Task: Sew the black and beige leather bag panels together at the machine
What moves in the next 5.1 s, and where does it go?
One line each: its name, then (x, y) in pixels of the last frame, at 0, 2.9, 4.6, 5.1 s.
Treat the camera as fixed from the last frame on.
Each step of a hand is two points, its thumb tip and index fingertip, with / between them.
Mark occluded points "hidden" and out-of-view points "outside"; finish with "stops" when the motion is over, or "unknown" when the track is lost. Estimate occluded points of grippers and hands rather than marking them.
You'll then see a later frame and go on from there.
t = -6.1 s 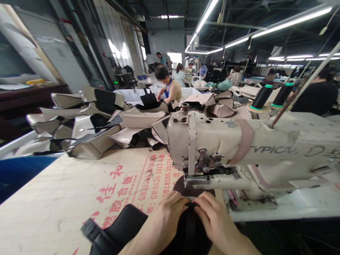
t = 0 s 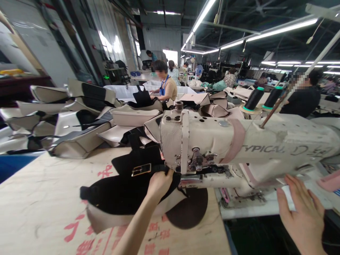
black and beige leather bag with buckle: (130, 195) (68, 226) (101, 227) (134, 236)
left hand: (172, 169)/(172, 175) (138, 196)/(134, 193) outside unknown
right hand: (279, 193)/(287, 180) (177, 212)/(179, 187) (147, 237)/(141, 234) unknown

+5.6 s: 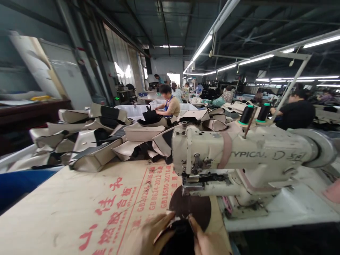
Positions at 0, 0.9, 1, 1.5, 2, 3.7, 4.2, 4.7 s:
black and beige leather bag with buckle: (176, 239) (183, 242) (182, 245) (184, 252) (187, 249) (164, 214) (153, 213) (147, 219)
left hand: (169, 231)/(174, 214) (193, 213)/(184, 229) (193, 214)/(183, 227) (186, 218)/(184, 225) (176, 234)/(192, 221) (178, 178)/(178, 181) unknown

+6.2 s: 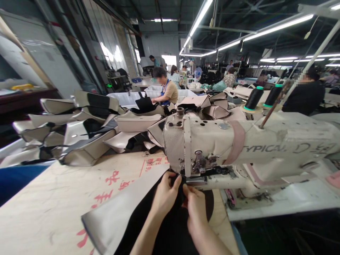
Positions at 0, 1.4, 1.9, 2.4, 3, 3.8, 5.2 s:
black and beige leather bag with buckle: (142, 217) (148, 229) (149, 232) (147, 232) (150, 226) (154, 221) (148, 220)
right hand: (183, 183)/(179, 188) (289, 191)/(296, 177) (282, 200)/(288, 188) (293, 193)/(295, 179) (290, 190)/(296, 177) (284, 191)/(294, 176) unknown

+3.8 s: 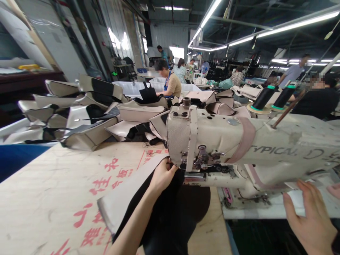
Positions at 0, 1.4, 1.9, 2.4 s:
black and beige leather bag with buckle: (149, 211) (143, 210) (150, 205) (118, 241)
left hand: (178, 166)/(177, 164) (173, 171)/(173, 169) (164, 185)/(162, 176) (142, 227)/(153, 216)

